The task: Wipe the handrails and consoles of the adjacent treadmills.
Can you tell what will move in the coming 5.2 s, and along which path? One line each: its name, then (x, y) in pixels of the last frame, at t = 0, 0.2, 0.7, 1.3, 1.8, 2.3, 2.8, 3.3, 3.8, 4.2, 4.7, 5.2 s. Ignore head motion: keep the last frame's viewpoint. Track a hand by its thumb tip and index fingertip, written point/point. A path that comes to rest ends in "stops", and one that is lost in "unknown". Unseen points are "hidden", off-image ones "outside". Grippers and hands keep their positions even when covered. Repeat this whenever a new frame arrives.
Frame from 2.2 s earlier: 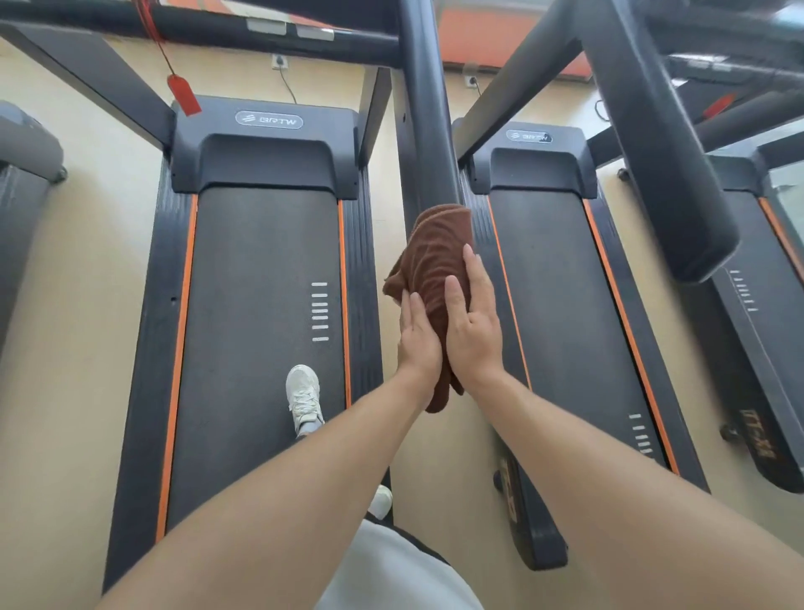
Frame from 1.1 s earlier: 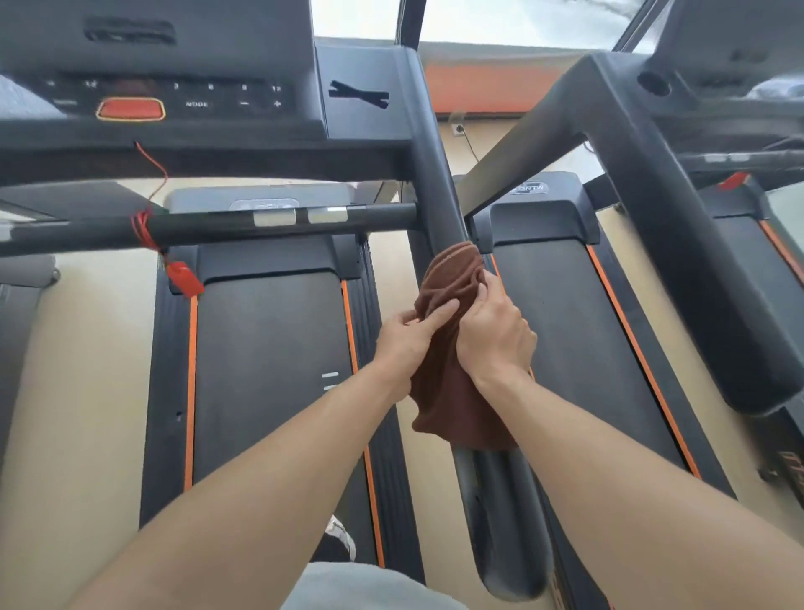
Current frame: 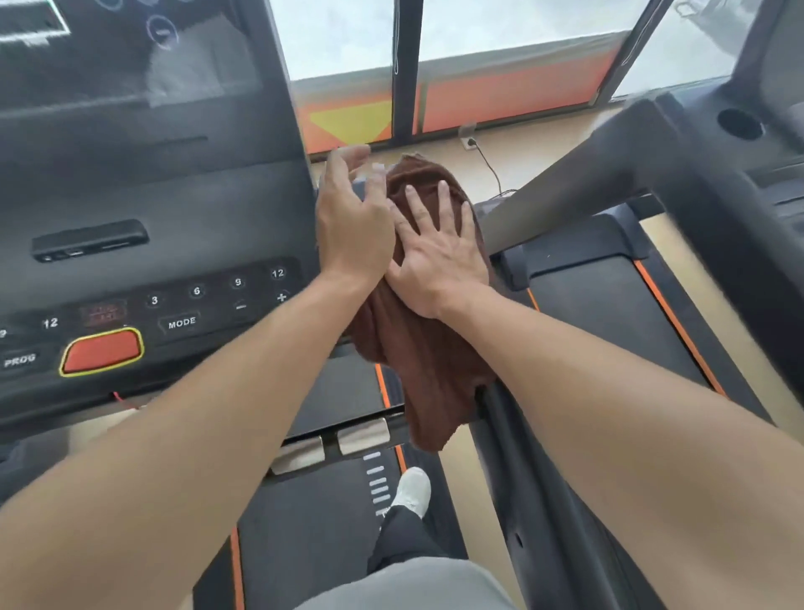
brown cleaning cloth: (422, 302) (405, 267) (395, 254) (418, 281) (403, 248) (400, 232) (369, 287) (380, 265) (428, 294) (407, 285) (387, 266) (420, 247)
left hand: (373, 169)/(374, 154) (364, 102)/(371, 109) (342, 85)/(357, 107) (408, 137)/(392, 168) (394, 90)/(376, 106) (322, 51)/(338, 65) (288, 83)/(328, 106) (221, 95)/(278, 126) (350, 239)/(371, 233) (281, 208)/(305, 213) (262, 227)/(286, 226) (423, 274)/(405, 224)
right hand: (376, 245)/(391, 196) (348, 202)/(363, 162) (336, 185)/(338, 172) (416, 242)/(456, 212) (406, 150)/(427, 160) (334, 177)/(336, 178) (312, 278)/(326, 245) (328, 214)/(330, 184) (422, 284)/(415, 261) (389, 260)/(398, 221) (344, 239)/(336, 203) (447, 209)/(458, 195)

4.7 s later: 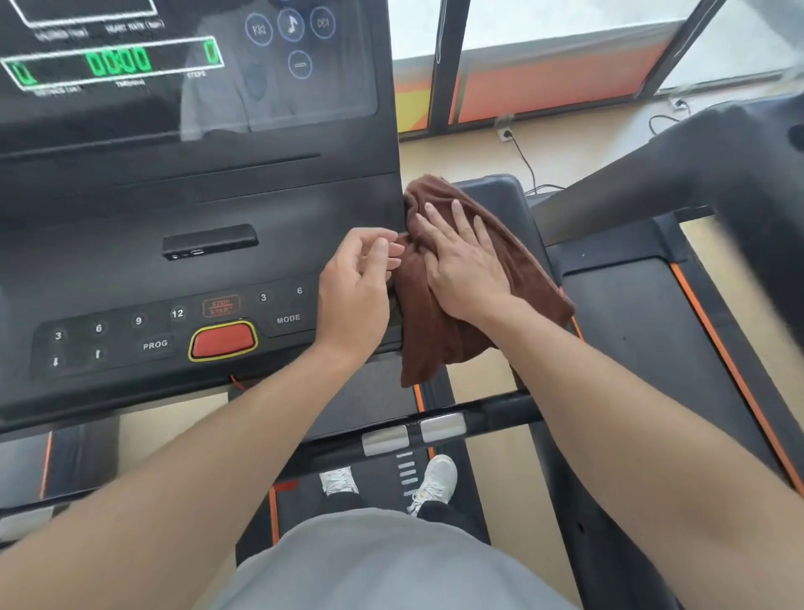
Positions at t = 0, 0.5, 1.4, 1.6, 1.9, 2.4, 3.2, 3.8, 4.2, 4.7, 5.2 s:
brown cleaning cloth: (465, 274) (498, 258) (487, 223) (491, 218) (493, 219) (518, 274) (582, 445) outside outside (571, 447) (609, 568)
left hand: (376, 242)/(396, 241) (504, 285)/(486, 237) (486, 178)/(467, 162) (487, 157)/(470, 180) (494, 162)/(474, 171) (548, 252)/(526, 203) (613, 464)/(588, 399) outside outside/(591, 603) (642, 514)/(529, 421) outside/(590, 539)
right hand: (428, 248)/(419, 213) (526, 224)/(532, 209) (515, 154)/(512, 178) (510, 147)/(503, 170) (514, 155)/(504, 178) (546, 243)/(529, 253) (604, 411)/(587, 421) outside/(675, 607) (607, 588)/(647, 520) (551, 423)/(573, 354) (603, 536)/(630, 466)

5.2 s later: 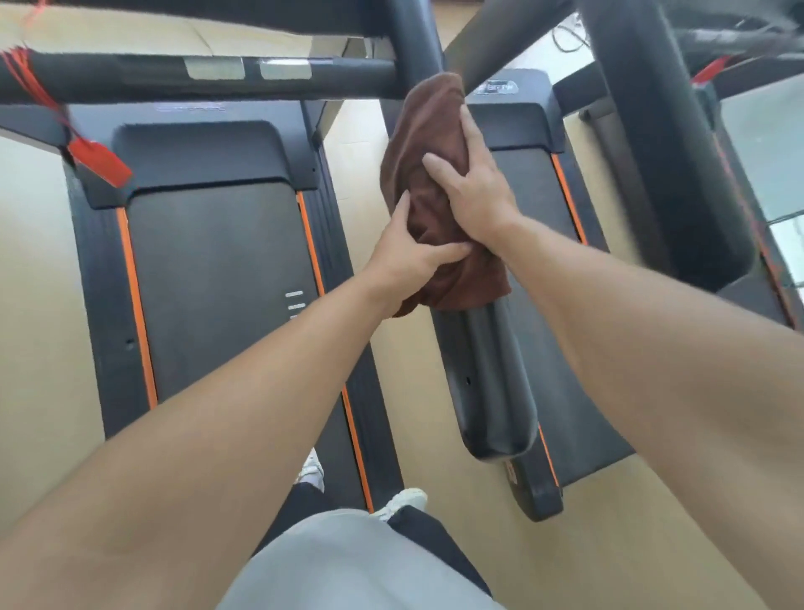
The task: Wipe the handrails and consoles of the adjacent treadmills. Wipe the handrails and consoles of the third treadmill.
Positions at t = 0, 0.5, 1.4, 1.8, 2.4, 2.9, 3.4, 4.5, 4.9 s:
brown cleaning cloth: (437, 201) (516, 406) (768, 395) (774, 344) outside outside outside (780, 191) outside
left hand: (475, 252)/(427, 196) (543, 470)/(487, 393) (767, 406)/(733, 410) outside/(762, 312) outside outside outside (740, 189)/(752, 199) (802, 174)/(796, 177)
right hand: (430, 153)/(461, 108) (532, 385)/(524, 383) outside/(755, 374) (802, 302)/(731, 305) outside outside outside outside outside

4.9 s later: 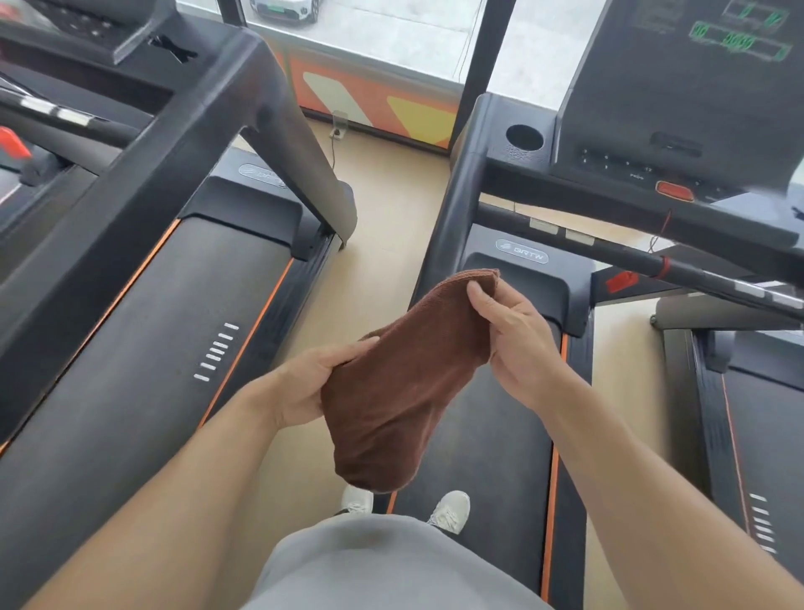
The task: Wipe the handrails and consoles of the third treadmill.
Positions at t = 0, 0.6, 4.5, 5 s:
brown cleaning cloth: (402, 377) (416, 374) (468, 237) (493, 181)
left hand: (379, 343)/(400, 352) (398, 303)/(370, 256) (474, 232)/(441, 182) (501, 170)/(490, 133)
right hand: (469, 285)/(450, 286) (485, 293)/(507, 277) (485, 194)/(495, 213) (528, 130)/(534, 143)

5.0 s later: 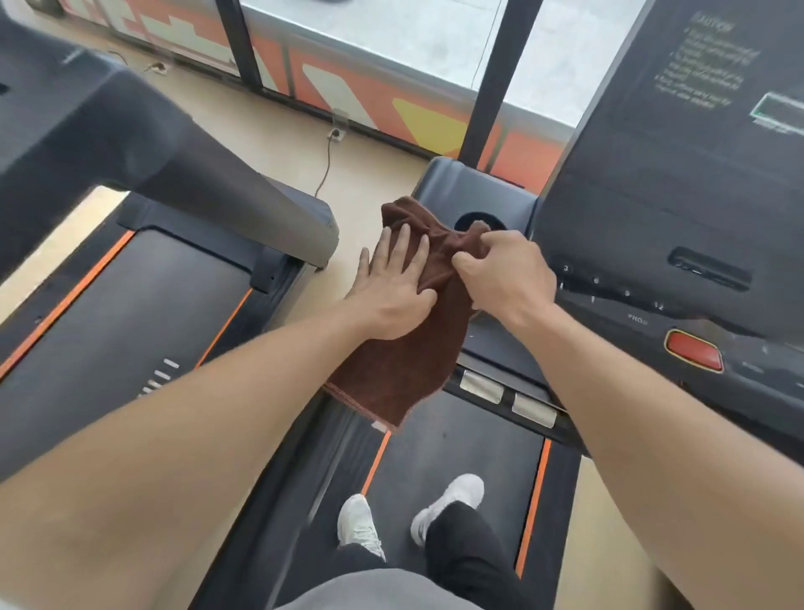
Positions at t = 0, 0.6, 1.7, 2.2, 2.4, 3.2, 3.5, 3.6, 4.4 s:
brown cleaning cloth: (412, 314) (468, 237) (466, 276) (462, 254) (461, 249) (449, 231) (458, 236) (461, 234) (460, 266)
left hand: (430, 293)/(424, 233) (514, 185)/(494, 158) (446, 262)/(430, 221) (448, 224)/(445, 188) (453, 206)/(452, 171) (439, 149)/(432, 164) (450, 192)/(420, 167) (452, 209)/(424, 176) (450, 258)/(428, 217)
right hand: (465, 253)/(472, 272) (520, 91)/(519, 90) (454, 252)/(463, 248) (464, 250)/(477, 228) (467, 231)/(476, 198) (464, 156)/(462, 165) (467, 187)/(459, 160) (469, 207)/(457, 175) (460, 257)/(463, 256)

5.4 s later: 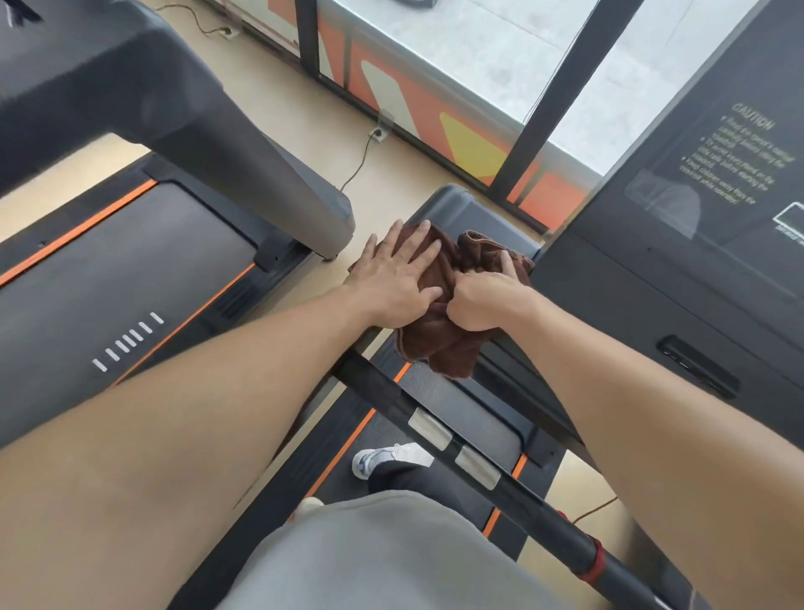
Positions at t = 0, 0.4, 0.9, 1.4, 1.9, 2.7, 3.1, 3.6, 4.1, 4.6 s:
brown cleaning cloth: (446, 299) (437, 308) (363, 335) (286, 387) (387, 442) (391, 530) (439, 516) (390, 428) (389, 425) (432, 451)
left hand: (437, 284)/(436, 237) (415, 295)/(417, 249) (348, 358)/(334, 295) (258, 408)/(268, 368) (371, 432)/(364, 416) (331, 530)/(340, 524) (362, 485)/(355, 481) (351, 482)/(346, 460) (346, 487)/(342, 469) (456, 514)/(444, 483)
right hand: (449, 296)/(454, 276) (464, 298)/(445, 277) (385, 330)/(343, 303) (315, 378)/(264, 375) (417, 429)/(371, 403) (405, 497)/(431, 494) (468, 414)/(461, 425) (378, 431)/(406, 403) (347, 410)/(344, 397) (422, 471)/(427, 465)

